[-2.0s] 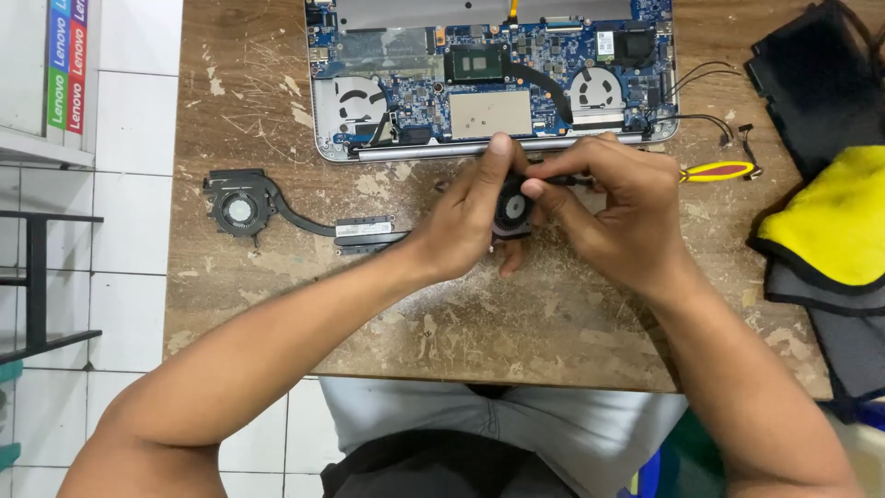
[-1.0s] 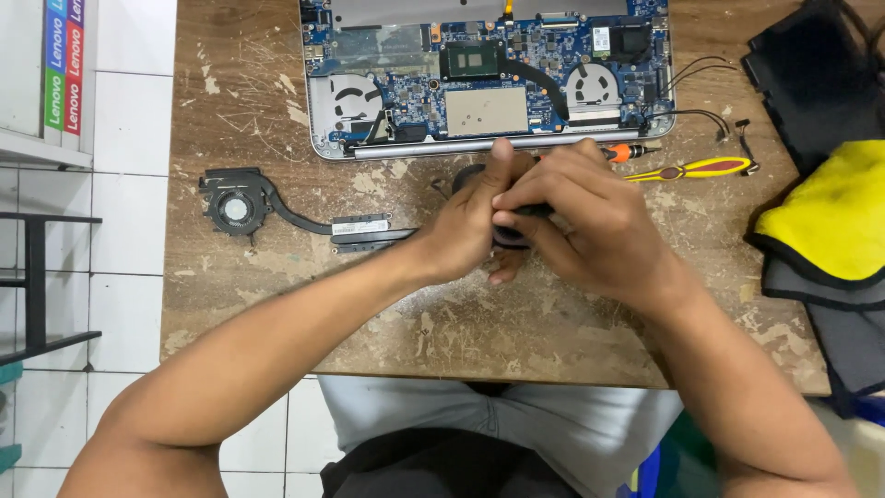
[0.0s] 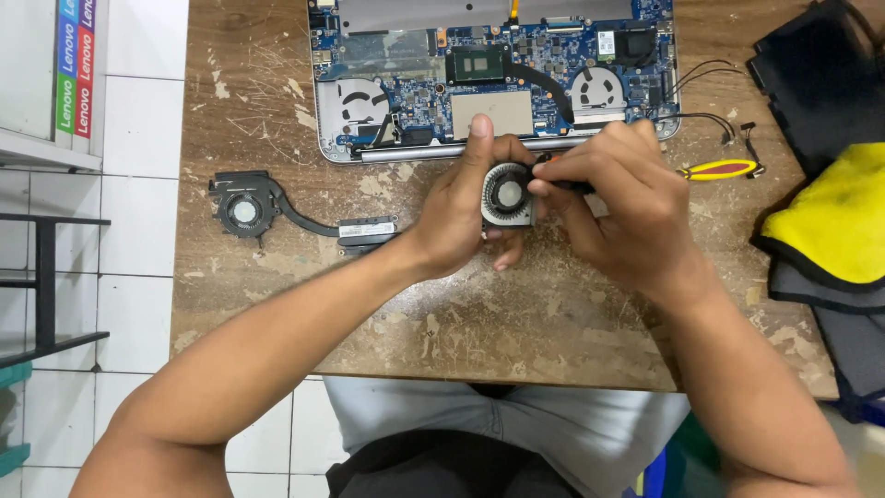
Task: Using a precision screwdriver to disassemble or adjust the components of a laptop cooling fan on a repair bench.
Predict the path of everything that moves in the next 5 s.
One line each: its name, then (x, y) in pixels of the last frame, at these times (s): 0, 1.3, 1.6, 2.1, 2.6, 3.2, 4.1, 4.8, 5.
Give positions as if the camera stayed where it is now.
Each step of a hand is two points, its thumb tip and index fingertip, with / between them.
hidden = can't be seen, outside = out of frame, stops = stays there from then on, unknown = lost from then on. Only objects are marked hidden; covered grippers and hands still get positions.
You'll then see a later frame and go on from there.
thin black hand tool: (573, 185) (615, 177) (581, 182) (576, 185) (619, 166) (571, 193) (601, 170) (607, 171) (585, 183)
left hand: (484, 123)/(541, 188) (479, 128)/(543, 171) (479, 127)/(543, 172) (472, 125)/(530, 163) (474, 129)/(543, 177) (468, 118)/(536, 164) (469, 111)/(536, 162) (475, 112)/(534, 170) (479, 113)/(531, 178)
right hand: (532, 176)/(545, 175) (587, 174)/(588, 166) (545, 171)/(551, 173) (537, 177)/(546, 172) (595, 154)/(596, 158) (533, 193)/(546, 191) (552, 144)/(559, 149) (561, 153)/(573, 157) (539, 169)/(548, 168)

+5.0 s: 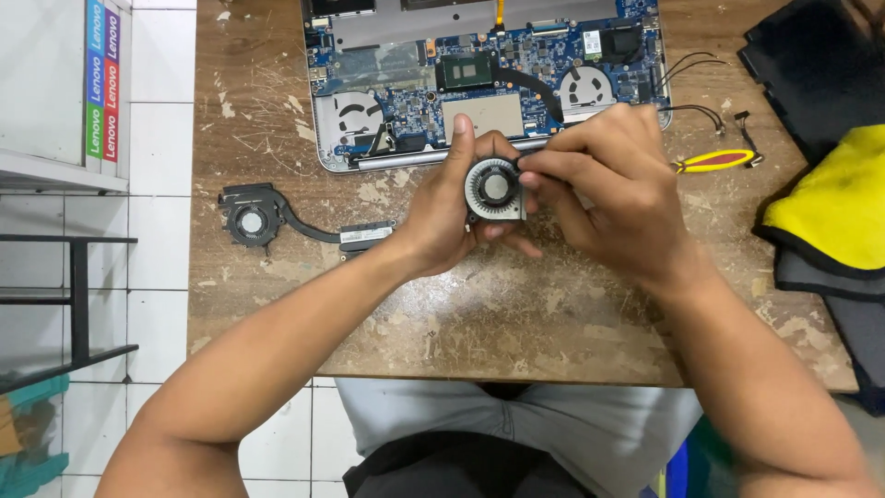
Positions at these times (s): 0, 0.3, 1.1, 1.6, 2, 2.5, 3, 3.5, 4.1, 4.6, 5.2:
small silver and black laptop fan: (495, 188) (505, 205) (496, 193) (500, 197) (495, 192) (495, 195) (497, 206) (487, 184) (510, 191) (507, 196) (499, 188)
thin black hand tool: (570, 180) (550, 191) (549, 192) (551, 206) (557, 192) (532, 219) (544, 191) (597, 173) (603, 158) (614, 155) (580, 171)
left hand: (464, 117)/(520, 178) (480, 132)/(521, 197) (465, 134)/(522, 180) (468, 147)/(525, 178) (460, 143)/(521, 173) (460, 151)/(520, 178) (468, 150)/(530, 192) (444, 125)/(520, 167) (557, 221)/(547, 157) (565, 232)/(547, 134) (539, 200)/(532, 155)
right hand: (524, 169)/(533, 166) (512, 174)/(512, 174) (518, 194)/(535, 190) (514, 203)/(531, 199) (521, 190)/(538, 187) (488, 221)/(499, 217) (505, 191)/(499, 190) (564, 168)/(575, 162) (556, 152)/(575, 149) (578, 158)/(577, 148) (543, 152)/(551, 159)

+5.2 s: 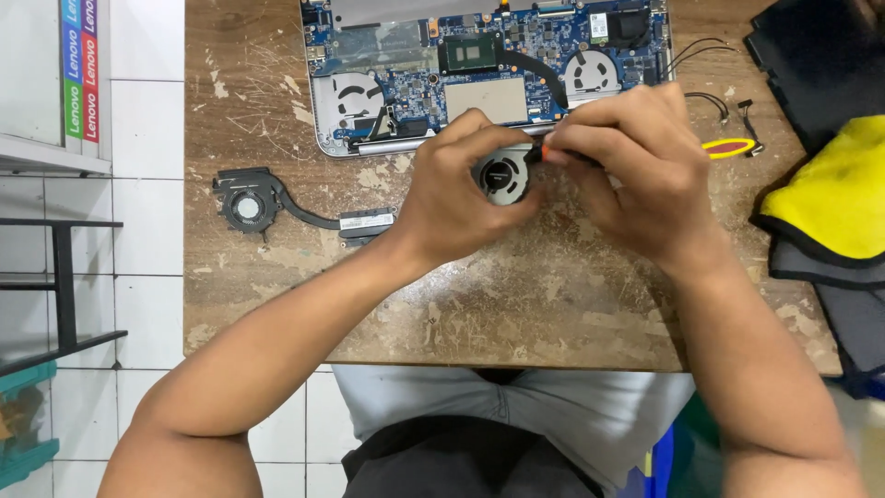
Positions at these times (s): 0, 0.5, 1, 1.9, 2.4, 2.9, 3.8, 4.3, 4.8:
thin black hand tool: (586, 159) (573, 168) (591, 149) (585, 149) (600, 144) (575, 151) (571, 169) (584, 155) (573, 155)
left hand: (543, 188)/(536, 142) (547, 186)/(537, 150) (546, 196)/(545, 155) (533, 192)/(536, 162) (534, 184)/(529, 157) (537, 187)/(536, 160) (540, 188)/(533, 164) (538, 192)/(535, 171) (545, 188)/(528, 171)
right hand: (549, 139)/(557, 147) (534, 164)/(535, 163) (553, 145)/(558, 144) (555, 157)/(561, 154) (565, 147)/(577, 142) (543, 154)/(552, 148) (530, 161)/(544, 151) (553, 141)/(559, 142) (538, 155)/(535, 150)

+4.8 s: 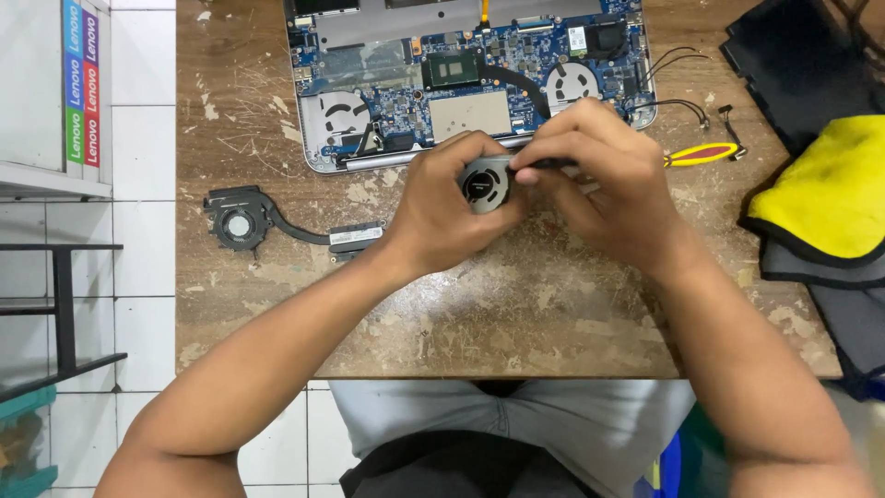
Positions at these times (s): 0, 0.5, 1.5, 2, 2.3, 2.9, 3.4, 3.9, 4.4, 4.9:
small silver and black laptop fan: (484, 184) (487, 185) (484, 182) (485, 186) (488, 185) (501, 180) (499, 163) stops
thin black hand tool: (556, 163) (552, 178) (546, 187) (571, 160) (558, 181) (570, 142) (567, 166) (603, 140) (587, 162) (593, 159)
left hand: (531, 196)/(513, 181) (531, 207)/(506, 182) (532, 210)/(495, 175) (548, 224)/(499, 176) (544, 221)/(498, 179) (512, 163)/(515, 169) (498, 144)/(496, 147) (509, 161)/(490, 135) (519, 171)/(496, 152) (515, 168)/(493, 145)
right hand: (522, 164)/(519, 160) (516, 191)/(522, 180) (507, 208)/(508, 196) (529, 168)/(535, 162) (514, 200)/(518, 192) (530, 149)/(532, 141) (524, 190)/(530, 179) (559, 156)/(559, 145) (545, 176)/(549, 171) (551, 171)/(552, 164)

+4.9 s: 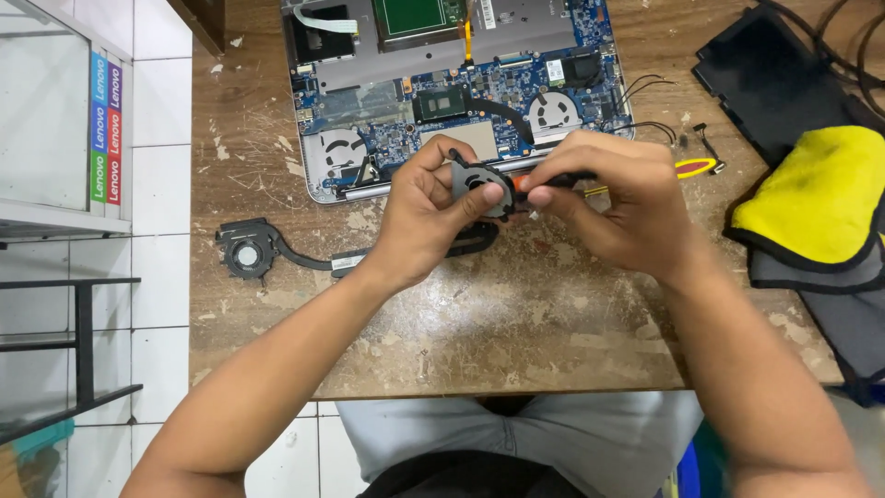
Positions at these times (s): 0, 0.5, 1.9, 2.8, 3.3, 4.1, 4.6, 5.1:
small silver and black laptop fan: (481, 188) (485, 189) (482, 189) (485, 197) (481, 198) (484, 201) (480, 198) (494, 212)
thin black hand tool: (566, 180) (559, 182) (578, 176) (560, 165) (564, 157) (556, 168) (552, 165) (557, 171)
left hand: (498, 190)/(477, 170) (504, 194)/(486, 178) (501, 194)/(480, 173) (504, 195)/(466, 181) (503, 195)/(465, 186) (508, 201)/(468, 195) (503, 196)/(461, 192) (520, 224)/(481, 207)
right hand: (528, 192)/(529, 186) (523, 199)/(528, 193) (539, 190)/(544, 186) (521, 179)/(519, 170) (525, 168)/(526, 163) (519, 180)/(521, 178) stops

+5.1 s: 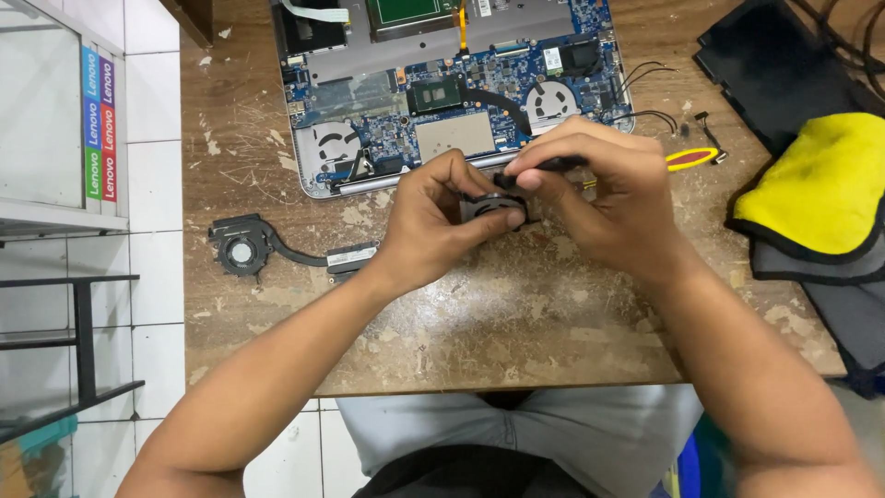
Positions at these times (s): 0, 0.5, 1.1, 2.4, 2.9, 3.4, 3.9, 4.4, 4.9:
small silver and black laptop fan: (492, 208) (477, 188) (473, 191) (478, 201) (481, 198) (478, 194) (475, 192) (473, 189) (471, 185)
thin black hand tool: (556, 165) (552, 160) (556, 156) (562, 162) (557, 181) (571, 181) (561, 186) (575, 180) (554, 189)
left hand: (518, 220)/(478, 202) (500, 189)/(458, 185) (500, 189)/(453, 187) (508, 205)/(462, 194) (498, 196)/(463, 183) (491, 188)/(462, 175) (486, 182)/(463, 170) (482, 180)/(462, 170) (475, 170)/(455, 169)
right hand: (514, 172)/(515, 172) (512, 172)/(517, 171) (520, 166)/(522, 164) (521, 173)/(522, 172) (517, 194)/(519, 191) (524, 190)/(529, 188) (514, 191)/(519, 189) (522, 190)/(526, 181) (509, 192)/(510, 192)

